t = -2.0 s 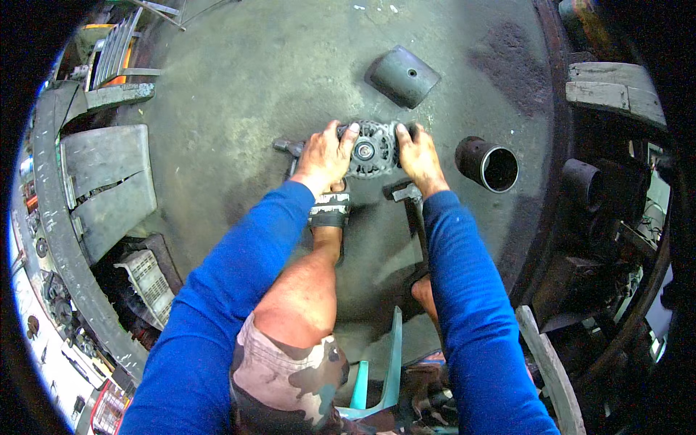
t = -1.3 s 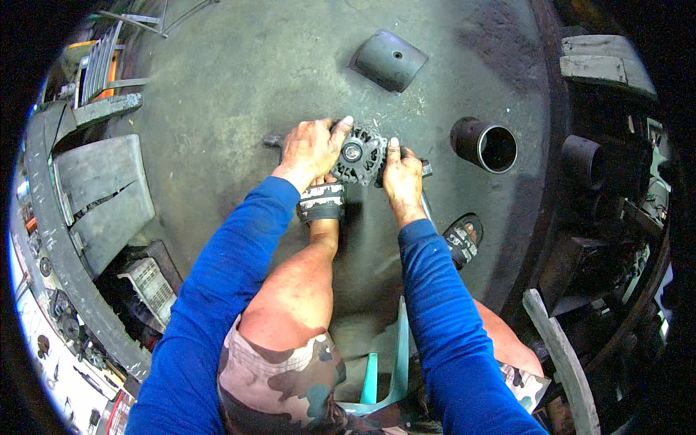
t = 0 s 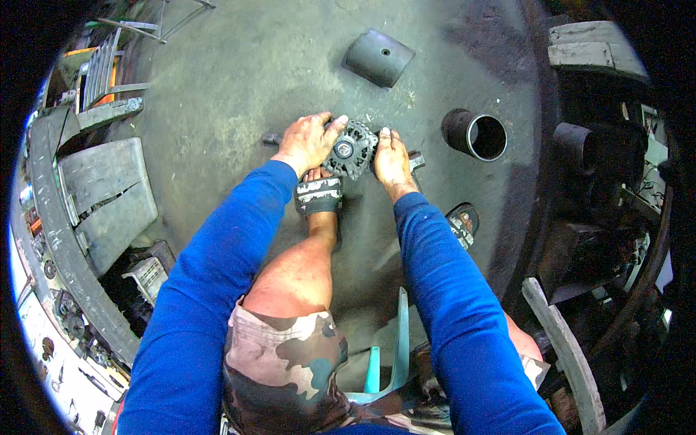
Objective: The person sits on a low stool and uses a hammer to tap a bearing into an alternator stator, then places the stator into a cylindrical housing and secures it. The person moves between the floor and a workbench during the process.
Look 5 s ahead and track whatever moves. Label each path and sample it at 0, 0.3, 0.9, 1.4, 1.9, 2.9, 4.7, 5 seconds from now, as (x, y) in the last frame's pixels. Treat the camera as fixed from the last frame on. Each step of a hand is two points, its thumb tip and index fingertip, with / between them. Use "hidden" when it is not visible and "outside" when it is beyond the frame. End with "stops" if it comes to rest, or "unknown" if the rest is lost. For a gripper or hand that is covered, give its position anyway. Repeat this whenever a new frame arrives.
grey alternator housing: (349, 150) (346, 150) (344, 148) (350, 146) (357, 146) (358, 147) (491, 150) (485, 150)
left hand: (345, 120)/(328, 119) (341, 121)/(324, 119) (339, 118)/(322, 121) (340, 115)/(329, 127) (345, 116)/(331, 118) (348, 118)/(330, 119) (487, 139)/(464, 117) (486, 143)/(467, 120)
right hand: (385, 125)/(392, 131) (394, 126)/(377, 140) (386, 124)/(377, 139) (382, 118)/(382, 129) (389, 117)/(390, 123) (389, 120)/(388, 130) (526, 129)/(517, 137) (517, 136)/(515, 139)

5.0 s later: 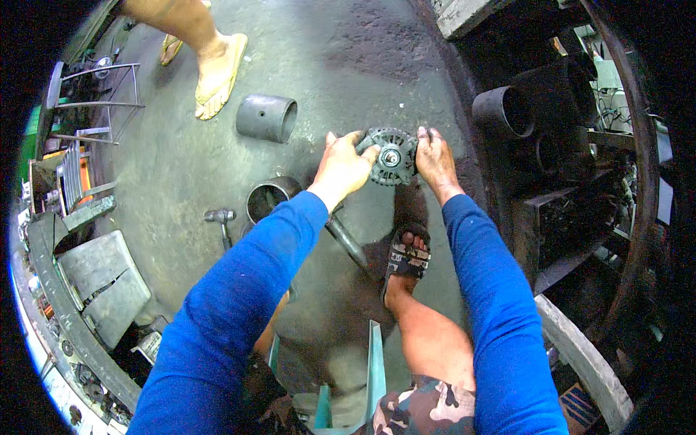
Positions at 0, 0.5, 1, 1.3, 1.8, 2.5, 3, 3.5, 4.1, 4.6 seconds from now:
grey alternator housing: (390, 156) (387, 148) (387, 148) (385, 148) (370, 200) (371, 208) (371, 207) (371, 207) (364, 207) (371, 208)
left hand: (378, 149)/(359, 133) (370, 134)/(352, 129) (369, 131)/(350, 133) (369, 129)/(354, 135) (345, 171)/(336, 186) (347, 182)/(342, 193) (347, 182)/(343, 191) (346, 180)/(342, 189) (331, 180)/(331, 189) (336, 176)/(332, 183)
right hand: (421, 126)/(429, 129) (415, 122)/(421, 124) (412, 123)/(407, 136) (414, 125)/(408, 139) (402, 172)/(396, 183) (403, 178)/(401, 186) (403, 178)/(400, 187) (403, 178)/(398, 187) (378, 178)/(380, 175) (430, 192)/(418, 196)

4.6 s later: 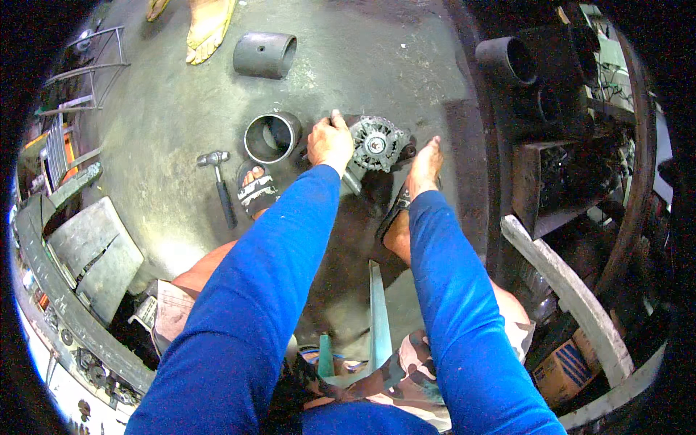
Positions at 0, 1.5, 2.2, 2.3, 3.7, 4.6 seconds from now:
grey alternator housing: (376, 144) (362, 129) (359, 132) (359, 132) (359, 132) (349, 128)
small ball-peen hammer: (220, 182) (220, 182) (220, 175) (222, 174) (330, 136) (296, 151)
short-handled sledgehammer: (351, 182) (351, 182) (323, 175) (323, 177) (460, 214) (417, 128)
left hand: (338, 115)/(332, 123) (339, 114)/(326, 113) (231, 181)/(220, 174) (229, 179)/(219, 173) (333, 142)/(319, 124) (331, 149)/(300, 137)
right hand: (433, 133)/(419, 139) (382, 142)/(384, 141) (340, 205)/(351, 185) (338, 207)/(349, 186) (433, 210)/(439, 194) (401, 128)/(407, 120)

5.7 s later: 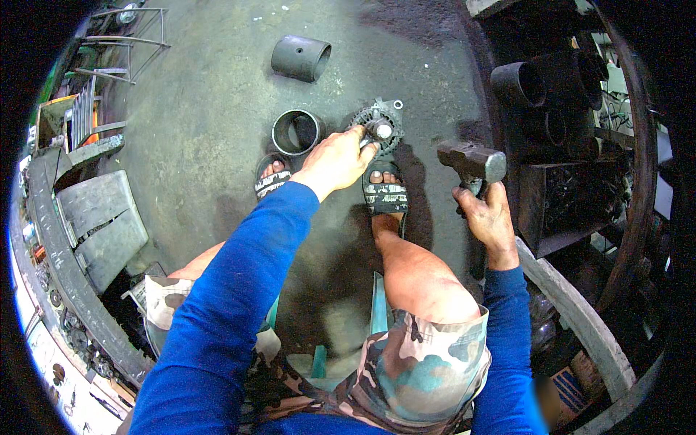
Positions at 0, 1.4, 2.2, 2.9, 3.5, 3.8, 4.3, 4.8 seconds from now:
grey alternator housing: (380, 123) (380, 123) (380, 123) (375, 139) (382, 137) (378, 130) stops
small ball-peen hammer: (367, 137) (387, 139) (352, 114) (338, 161) (342, 158) (340, 155) (391, 142) (388, 143)
short-handled sledgehammer: (473, 176) (532, 158) (454, 162) (413, 106) (420, 116) (442, 127) (483, 161) (432, 159)
left hand: (371, 148)/(356, 136) (375, 169)/(367, 157) (367, 129)/(351, 120) (363, 149)/(351, 149) (368, 147)/(356, 149) (363, 153)/(346, 152) (395, 160)/(381, 161) (390, 165)/(382, 167)
right hand: (458, 192)/(466, 173) (436, 166)/(436, 150) (443, 178)/(453, 162) (392, 113)/(397, 105) (401, 118)/(407, 122) (424, 124)/(432, 121) (464, 173)/(475, 150) (425, 173)/(420, 151)

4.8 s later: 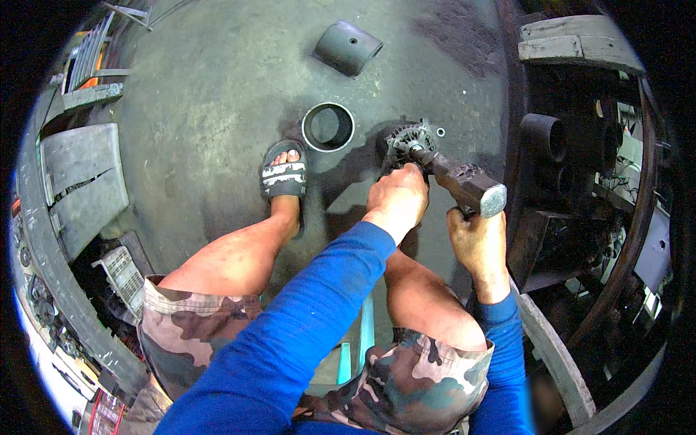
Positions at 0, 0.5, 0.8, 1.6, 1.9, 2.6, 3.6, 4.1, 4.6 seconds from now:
small ball-peen hammer: (420, 161) (420, 161) (425, 163) (364, 169) (365, 177) (355, 175) (420, 161) (425, 163) (393, 146)
short-handled sledgehammer: (470, 196) (473, 190) (544, 241) (472, 152) (446, 131) (455, 142) (477, 191) (474, 189) (495, 177)
left hand: (418, 185)/(407, 183) (420, 184)/(408, 184) (414, 187)/(409, 184) (393, 164)/(372, 157) (391, 174)/(377, 167) (383, 172)/(361, 167) (416, 184)/(409, 184) (423, 184)/(411, 183) (404, 162)/(389, 159)
right hand: (460, 207)/(460, 185) (462, 209)/(467, 210) (479, 220)/(487, 205) (455, 152)/(462, 147) (432, 132)/(436, 127) (440, 143)/(449, 141) (465, 215)/(472, 205) (460, 209)/(465, 206) (477, 192)/(488, 183)

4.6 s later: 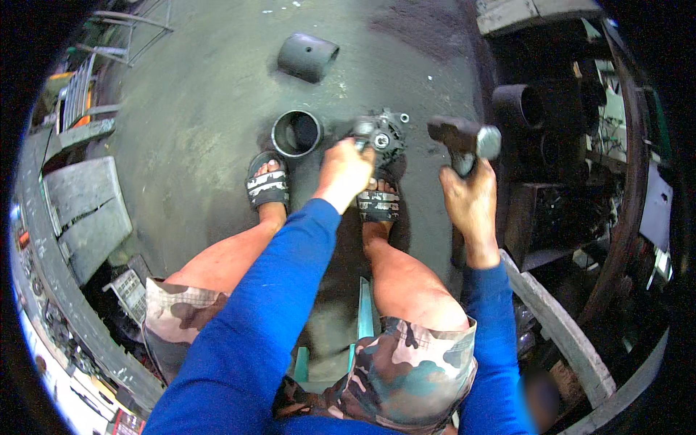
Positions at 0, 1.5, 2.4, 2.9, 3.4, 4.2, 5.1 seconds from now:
grey alternator housing: (383, 138) (367, 141) (370, 140) (358, 134) (355, 134) (352, 127) (352, 127)
small ball-peen hammer: (361, 139) (316, 154) (327, 131) (333, 88) (337, 85) (322, 83) (316, 141)
short-handled sledgehammer: (463, 150) (409, 155) (409, 162) (417, 122) (419, 135) (445, 150) (431, 171)
left hand: (373, 153)/(360, 152) (340, 133)/(322, 136) (352, 110)/(333, 133) (362, 102)/(333, 110) (363, 104)/(335, 106) (336, 102)/(311, 93) (329, 145)/(330, 140)
right hand: (447, 168)/(458, 158) (396, 144)/(397, 148) (396, 159)/(395, 166) (393, 126)/(411, 126) (410, 132)/(418, 137) (432, 158)/(445, 154) (396, 188)/(408, 171)

